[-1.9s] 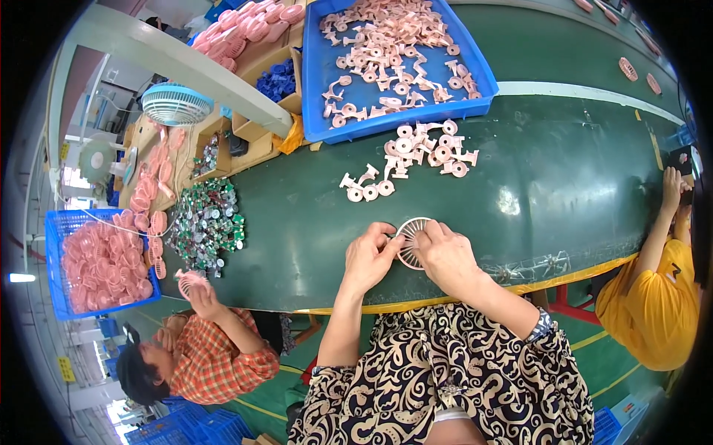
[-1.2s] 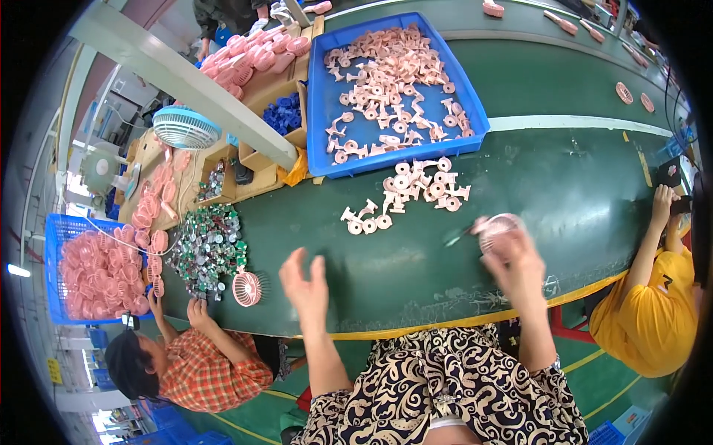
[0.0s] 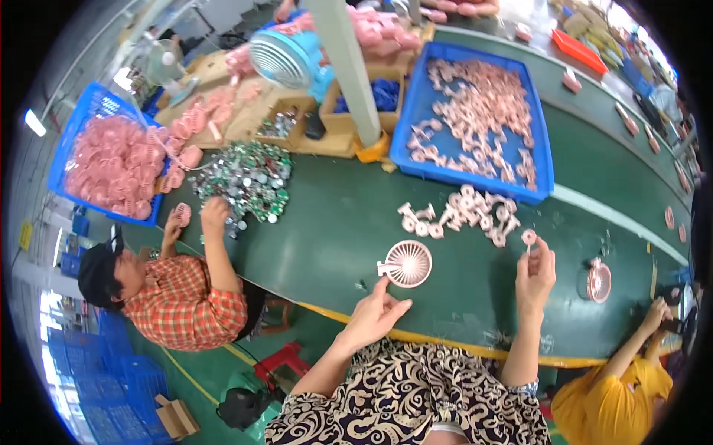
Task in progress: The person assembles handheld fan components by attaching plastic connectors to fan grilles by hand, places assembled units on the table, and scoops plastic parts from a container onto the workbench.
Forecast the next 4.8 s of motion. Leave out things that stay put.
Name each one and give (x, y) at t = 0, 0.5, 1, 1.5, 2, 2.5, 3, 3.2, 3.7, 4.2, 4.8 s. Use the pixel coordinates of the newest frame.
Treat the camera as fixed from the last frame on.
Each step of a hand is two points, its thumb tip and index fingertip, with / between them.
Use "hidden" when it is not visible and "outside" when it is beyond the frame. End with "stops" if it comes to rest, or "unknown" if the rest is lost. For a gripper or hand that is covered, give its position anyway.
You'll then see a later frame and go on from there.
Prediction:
pink round fan grille: (408, 264) (429, 266) (447, 279) (464, 285) (460, 283) (460, 295) (461, 283) stops
pink plastic connector: (529, 243) (523, 288) (494, 279) (433, 286) (429, 287) (427, 285) (425, 284) (425, 289) (426, 290) hidden hidden
left hand: (403, 304)/(388, 276) (391, 280)/(387, 261) (403, 278)/(401, 274) (414, 285)/(415, 281) (412, 284)/(412, 284) (429, 284)/(420, 268) (412, 287)/(412, 277) (409, 290)/(411, 285) (406, 288)/(404, 288) (426, 283)/(412, 271) (428, 282)/(419, 262)
right hand: (526, 257)/(533, 239) (527, 287)/(539, 272) (499, 292)/(509, 282) (441, 291)/(451, 283) (442, 297)/(448, 292) (442, 303)/(444, 294) (442, 295)/(449, 293) (441, 298)/(448, 298) (438, 302)/(447, 292) (441, 299)/(447, 296) (440, 295)/(447, 295)

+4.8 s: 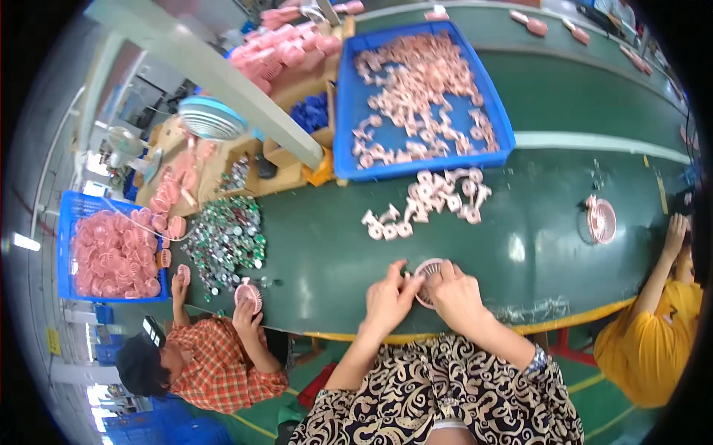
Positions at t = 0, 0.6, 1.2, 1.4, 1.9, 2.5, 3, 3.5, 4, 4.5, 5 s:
pink round fan grille: (435, 283) (430, 292) (433, 293) (433, 293) (432, 292) (433, 289) (436, 286) (439, 285) (440, 286) (435, 291) (432, 297)
left hand: (417, 278)/(404, 261) (398, 297)/(396, 298) (398, 297)/(394, 300) (398, 296)/(397, 297) (398, 291)/(398, 293) (415, 282)/(398, 263) (422, 279)/(402, 261) (425, 281)/(408, 269) (420, 279)/(412, 274) (421, 293)/(412, 276) (402, 303)/(405, 291)
right hand: (433, 287)/(440, 285) (440, 299)/(441, 292) (435, 296)/(438, 286) (436, 296)/(438, 285) (433, 295)/(437, 287) (437, 295)/(439, 287) (436, 292)/(439, 284) (424, 312)/(433, 279) (424, 313)/(433, 279) (429, 307)/(435, 284) (433, 299)/(438, 290)

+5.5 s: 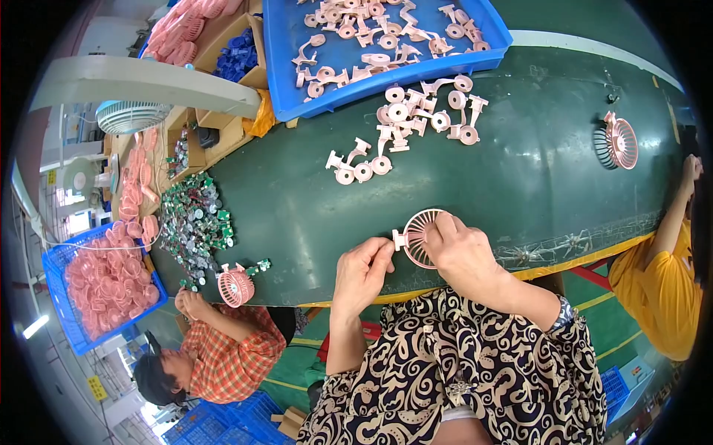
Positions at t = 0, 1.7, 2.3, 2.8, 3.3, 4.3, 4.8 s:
pink round fan grille: (429, 238) (624, 144) stops
pink round fan grille: (238, 289) (345, 204) stops
pink round fan grille: (233, 287) (343, 195) (334, 203) (453, 234) (459, 236) stops
pink plastic connector: hidden (470, 127) (512, 130) (488, 168) (509, 170) (438, 243) hidden
left hand: (390, 247)/(391, 248) (356, 265)/(347, 237) (351, 213)/(304, 190) (450, 261)/(428, 207) (423, 246)/(416, 234) (420, 243)/(417, 243) (434, 230)/(412, 205)
right hand: (436, 248)/(435, 237) (472, 129)/(482, 123) (511, 155)/(512, 149) (497, 180)/(507, 173) (514, 180)/(523, 164) (460, 244)/(465, 236) (455, 240)/(461, 233)

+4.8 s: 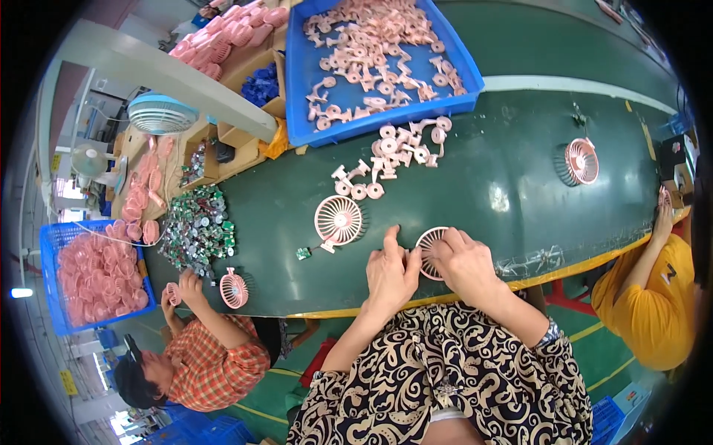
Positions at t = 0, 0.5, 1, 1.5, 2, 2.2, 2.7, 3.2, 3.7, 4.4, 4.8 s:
pink round fan grille: (339, 220) (337, 221) (387, 252) (388, 254) (400, 263) (399, 262) (399, 262) (398, 261) (510, 185) (580, 173) (580, 173)
pink round fan grille: (438, 253) (526, 199) (560, 180) stops
pink round fan grille: (233, 290) (233, 290) (233, 290) (233, 290) (233, 290) (233, 290) (233, 290) (233, 290) (233, 290) (257, 270) (367, 245)
pink plastic connector: hidden hidden (435, 157) (467, 201) (438, 231) (390, 268) (388, 265) hidden hidden hidden hidden
pink plastic connector: hidden hidden hidden (435, 127) (435, 127) (435, 127) (435, 127) (435, 127) (435, 127) (436, 136) (466, 162)
left hand: (415, 251)/(397, 228) (360, 243)/(351, 227) (390, 281)/(386, 259) (364, 259)/(358, 252) (367, 264)/(366, 262) (369, 266)/(368, 264) (376, 262)/(370, 256) (383, 258)/(370, 245) (269, 259)/(247, 255) (282, 274)/(276, 270) (396, 278)/(382, 247)
right hand: (434, 261)/(440, 254) (509, 219)/(520, 205) (450, 164)/(438, 152) (472, 208)/(470, 192) (449, 241)/(453, 226) (406, 272)/(408, 257) (408, 268)/(410, 261) (403, 274)/(406, 262) (509, 210)/(516, 196) (453, 140)/(451, 124) (479, 170)/(480, 157)

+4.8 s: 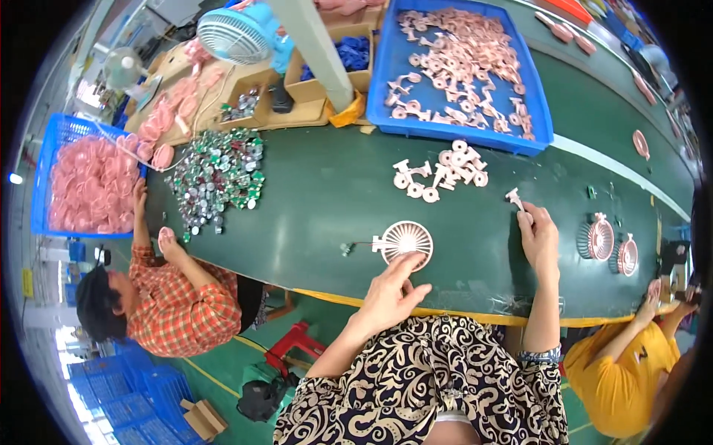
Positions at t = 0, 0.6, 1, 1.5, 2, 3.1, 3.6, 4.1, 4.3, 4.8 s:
pink round fan grille: (407, 246) (422, 255) (422, 252) (440, 270) (439, 269) (588, 250) stops
pink round fan grille: hidden (251, 227) (251, 227) (251, 227) (251, 227) (248, 231) (421, 243) (424, 241) (426, 237) (433, 243)
pink plastic connector: (518, 204) (525, 231) (519, 237) (429, 269) hidden hidden hidden hidden hidden hidden
pink plastic connector: hidden hidden hidden hidden hidden hidden (485, 174) (503, 186) (504, 184) (514, 181)
left hand: (422, 286)/(420, 253) (393, 256)/(388, 246) (393, 253)/(387, 250) (404, 265)/(403, 261) (414, 259)/(406, 249) (249, 232)/(240, 228) (419, 279)/(418, 257) (395, 257)/(392, 232) (391, 250)/(387, 232) (394, 245)/(390, 238)
right hand: (523, 214)/(526, 203) (527, 240)/(534, 228) (521, 247)/(531, 233) (437, 280)/(444, 268) (443, 279)/(445, 271) (542, 233)/(550, 224) (483, 192)/(487, 178) (510, 194)/(513, 185) (510, 196)/(512, 187) (521, 198)/(521, 189)

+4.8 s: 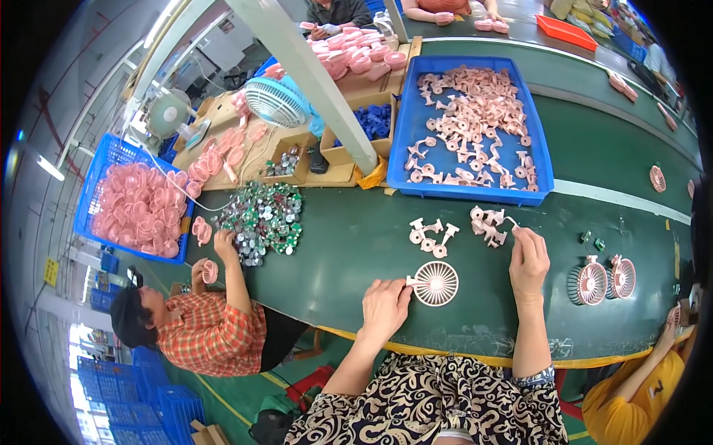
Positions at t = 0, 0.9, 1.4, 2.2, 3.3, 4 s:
pink round fan grille: (436, 284) (453, 294) (462, 298) (459, 296) (621, 289) (621, 289)
pink plastic connector: (514, 225) (520, 281) (446, 297) hidden hidden hidden
pink plastic connector: hidden hidden hidden hidden (491, 235) (515, 236)
left hand: (408, 288)/(404, 283) (420, 295)/(421, 292) (428, 298)/(429, 294) (446, 289)/(431, 269) (425, 288)/(424, 273) (427, 284)/(425, 268)
right hand: (521, 239)/(519, 231) (525, 285)/(534, 273) (457, 307)/(464, 294) (461, 304)/(464, 298) (512, 251)/(521, 243) (513, 235)/(512, 226)

